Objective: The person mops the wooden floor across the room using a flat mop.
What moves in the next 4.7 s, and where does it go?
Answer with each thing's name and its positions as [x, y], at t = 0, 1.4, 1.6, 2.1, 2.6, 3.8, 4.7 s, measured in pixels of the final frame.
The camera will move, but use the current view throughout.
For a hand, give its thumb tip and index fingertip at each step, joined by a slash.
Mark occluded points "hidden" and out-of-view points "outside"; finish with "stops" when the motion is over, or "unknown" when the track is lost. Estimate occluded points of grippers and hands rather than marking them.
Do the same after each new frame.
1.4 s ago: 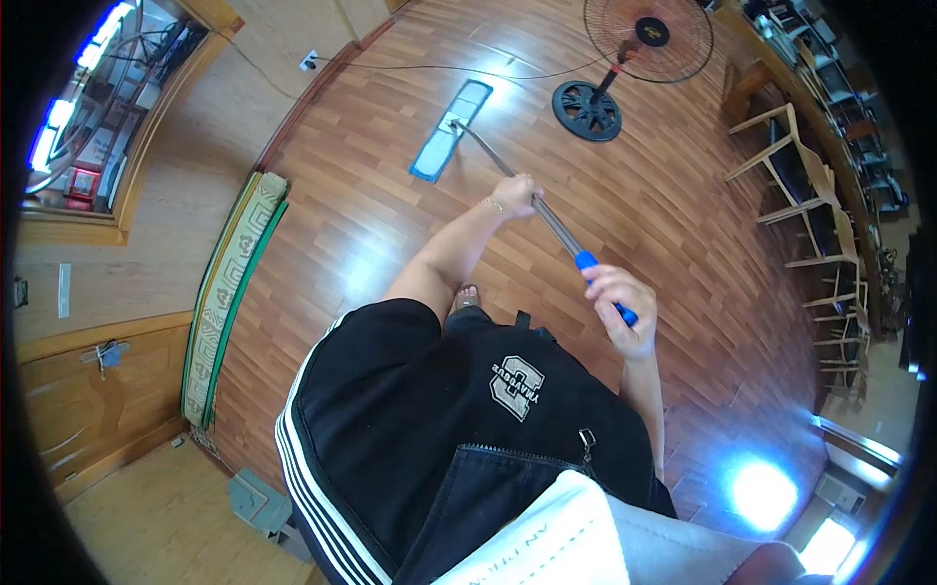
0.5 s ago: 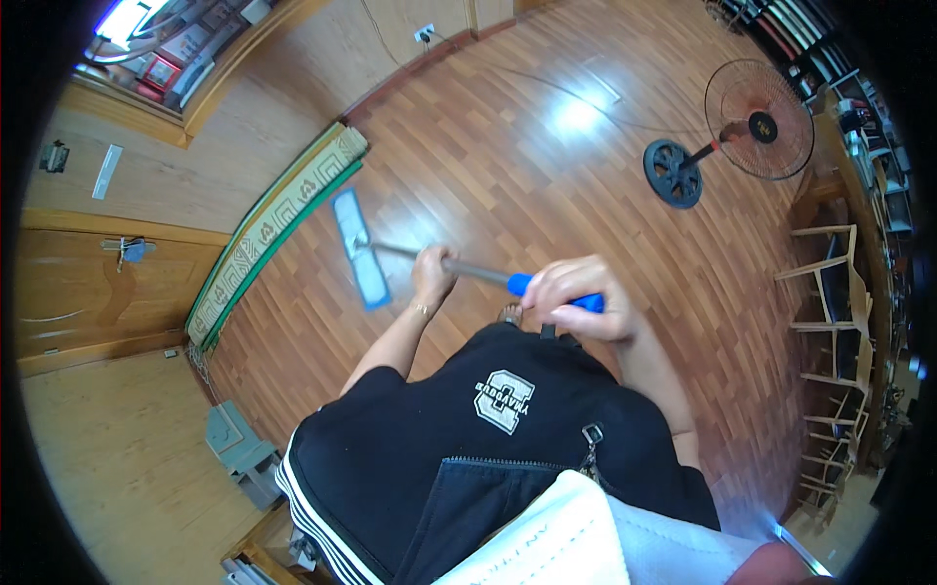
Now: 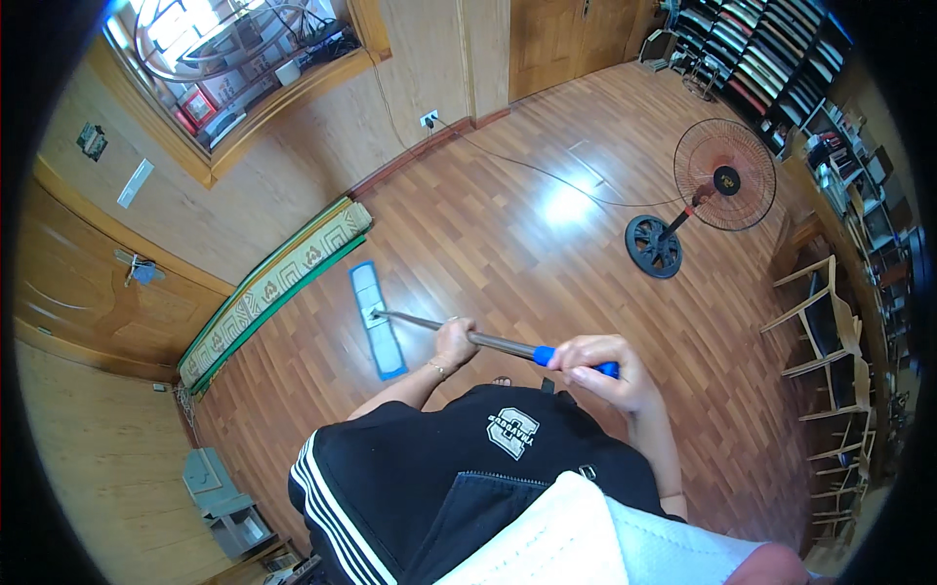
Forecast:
flat mop with blue pad and metal pole: [430, 325] [725, 450] [736, 431] [781, 397] [783, 349] [776, 386] [750, 520]
left hand: [479, 331]/[469, 335] [681, 472]/[684, 465] [694, 452]/[702, 442] [611, 354]/[605, 350] [669, 384]/[666, 376] [753, 407]/[757, 399] [766, 518]/[764, 510]
right hand: [574, 378]/[576, 386] [680, 558]/[693, 561] [712, 513]/[721, 519] [756, 424]/[757, 434] [747, 364]/[753, 367] [730, 371]/[731, 377] [732, 506]/[728, 516]

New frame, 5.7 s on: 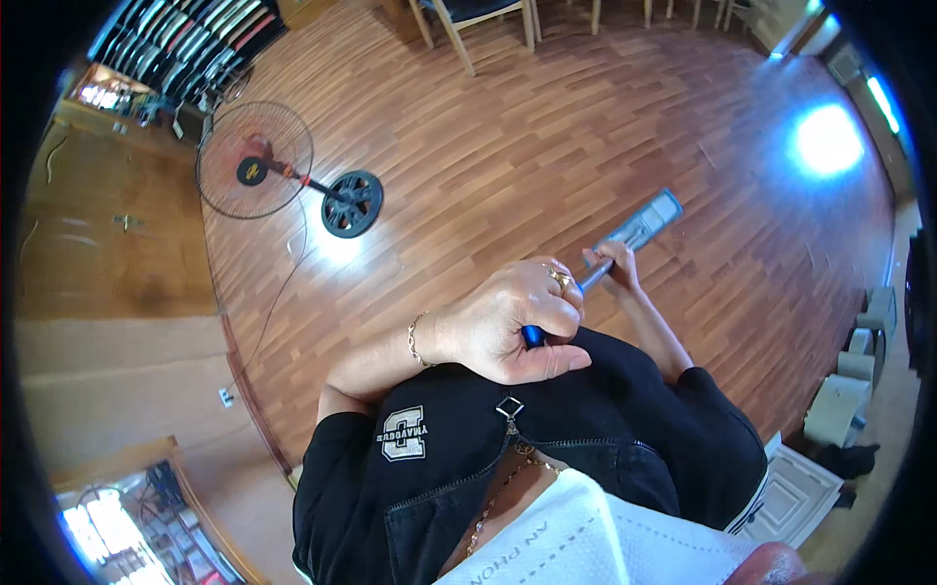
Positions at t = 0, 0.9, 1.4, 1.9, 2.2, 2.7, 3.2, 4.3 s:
flat mop with blue pad and metal pole: [599, 272] [361, 377] [473, 314] [675, 311] [726, 365] [710, 457] [648, 521] [677, 473]
left hand: [577, 366]/[547, 352] [325, 580]/[313, 572] [356, 458]/[352, 460] [614, 417]/[614, 423] [674, 438]/[676, 442] [694, 479]/[696, 481] [677, 532]/[679, 529] [686, 551]/[679, 526]
right hand: [584, 252]/[604, 265] [363, 417]/[367, 409] [439, 324]/[446, 319] [621, 300]/[626, 301] [668, 337]/[677, 341] [691, 424]/[692, 430] [633, 493]/[623, 506] [640, 425]/[647, 431]

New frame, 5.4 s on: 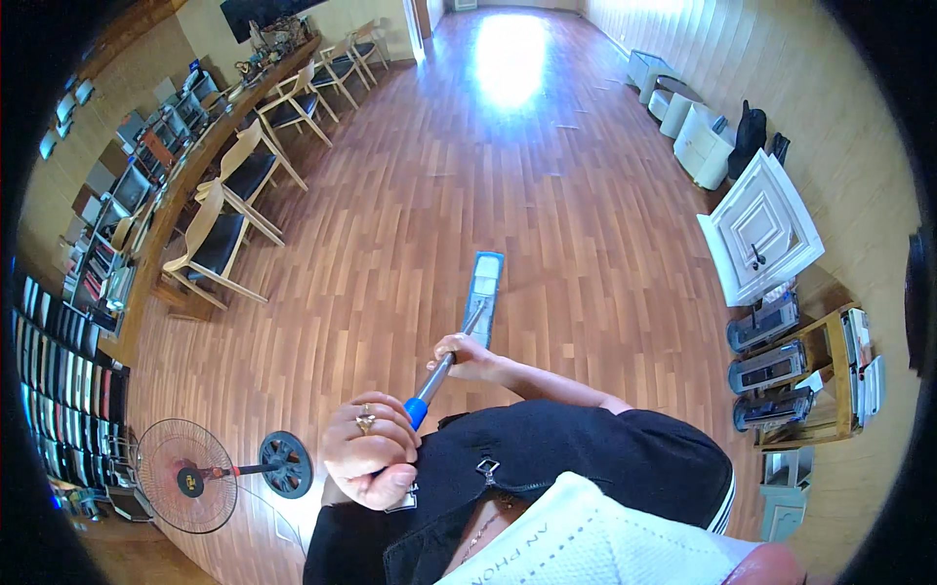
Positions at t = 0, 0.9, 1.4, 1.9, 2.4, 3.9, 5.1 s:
flat mop with blue pad and metal pole: [464, 333] [675, 483] [616, 517] [595, 453] [523, 380] [449, 458] [559, 342]
left hand: [424, 471]/[401, 466] [659, 570]/[657, 551] outside [636, 486]/[626, 470] [560, 395]/[557, 391] [496, 435]/[483, 437] [577, 370]/[580, 369]
right hand: [433, 366]/[444, 362] [623, 456]/[628, 453] [608, 470]/[603, 460] outside/[711, 557] [618, 504]/[626, 503] [589, 538]/[609, 529] [615, 469]/[622, 465]

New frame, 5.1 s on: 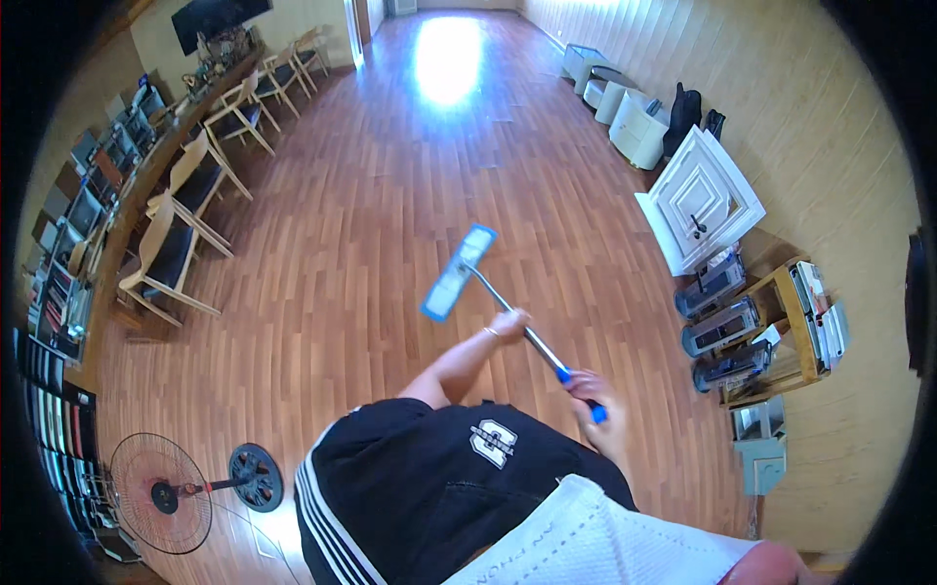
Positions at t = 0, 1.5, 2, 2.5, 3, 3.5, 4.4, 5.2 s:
flat mop with blue pad and metal pole: [499, 300] [332, 330] [476, 246] [526, 229] [436, 182] [331, 211] [363, 372] [437, 263]
left hand: [523, 333]/[525, 333] [385, 335]/[378, 340] [525, 290]/[517, 285] [568, 294]/[564, 289] [470, 219]/[471, 216] [370, 230]/[371, 229] [383, 395]/[377, 402] [441, 284]/[429, 291]
right hand: [569, 404]/[575, 398] [443, 320]/[445, 315] [616, 299]/[605, 272] [605, 283]/[612, 284] [469, 209]/[472, 200] [393, 206]/[393, 204] [362, 265]/[375, 274] [522, 253]/[525, 246]

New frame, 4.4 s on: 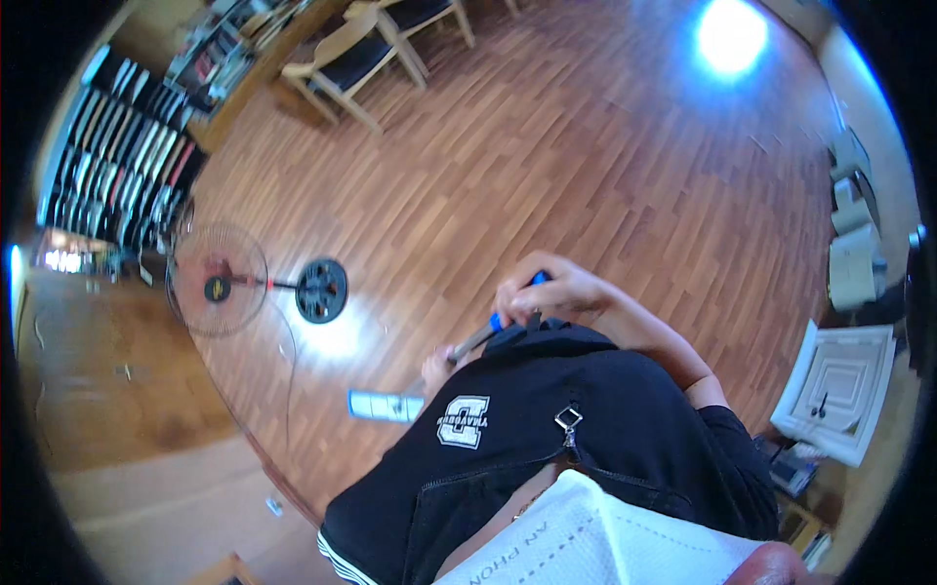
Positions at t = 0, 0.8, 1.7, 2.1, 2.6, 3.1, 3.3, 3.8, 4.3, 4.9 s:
flat mop with blue pad and metal pole: [457, 352] [605, 332] [650, 212] [577, 289] [504, 393] [574, 444] [581, 494] [604, 507] [659, 458] [630, 333]
left hand: [468, 352]/[458, 353] [597, 312]/[581, 307] [648, 322]/[650, 261] [506, 360]/[507, 333] [415, 526]/[416, 508] [480, 532]/[492, 529] [518, 555]/[524, 557] [620, 551]/[620, 546] [641, 533]/[649, 535] [622, 444]/[624, 438]
right hand: [520, 306]/[529, 318] [665, 479]/[674, 472] [610, 255]/[621, 249] [485, 334]/[493, 307] [495, 350]/[509, 352] [581, 393]/[587, 402] [597, 448]/[599, 459] [589, 494]/[590, 500] [638, 417]/[645, 420] [594, 310]/[600, 307]

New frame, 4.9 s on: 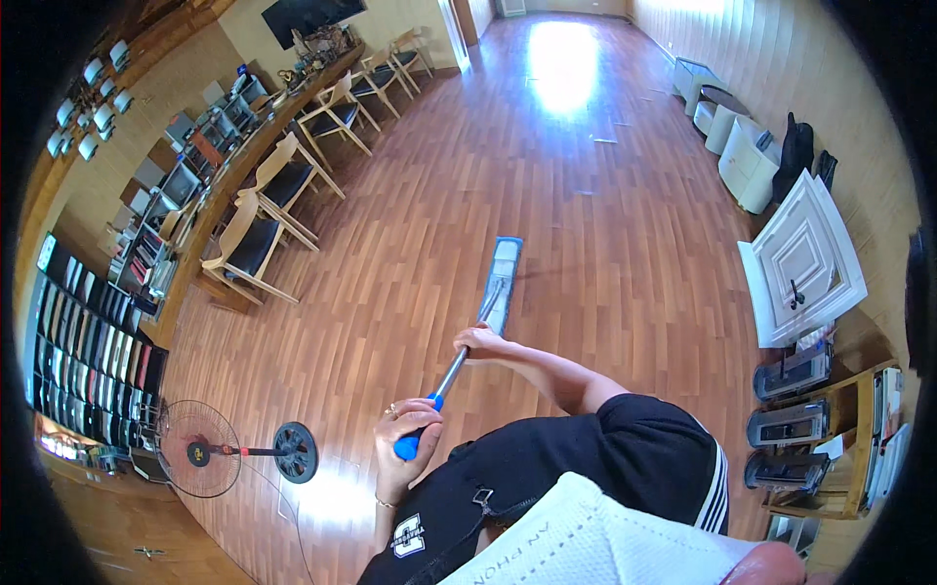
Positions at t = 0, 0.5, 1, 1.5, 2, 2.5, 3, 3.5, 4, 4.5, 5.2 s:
flat mop with blue pad and metal pole: [463, 354] [512, 350] [587, 445] [609, 509] [663, 433] [682, 317] [644, 295] [604, 370] [635, 464] [669, 406] [590, 295]
left hand: [445, 427]/[441, 420] [480, 429]/[476, 421] [520, 460]/[523, 454] [592, 499]/[595, 495] [658, 406]/[660, 402] [684, 345]/[681, 336] [646, 335]/[642, 326] [551, 413]/[548, 398] [604, 460]/[609, 451] [651, 422]/[656, 413] [600, 333]/[595, 325]
right hand: [460, 359]/[464, 355] [509, 352]/[513, 350] [587, 429]/[597, 435] [616, 515]/[616, 522] [649, 434]/[650, 441] [660, 321]/[671, 316] [626, 302]/[632, 300] [580, 366]/[598, 372] [624, 463]/[631, 467] [648, 399]/[658, 408] [574, 293]/[578, 291]

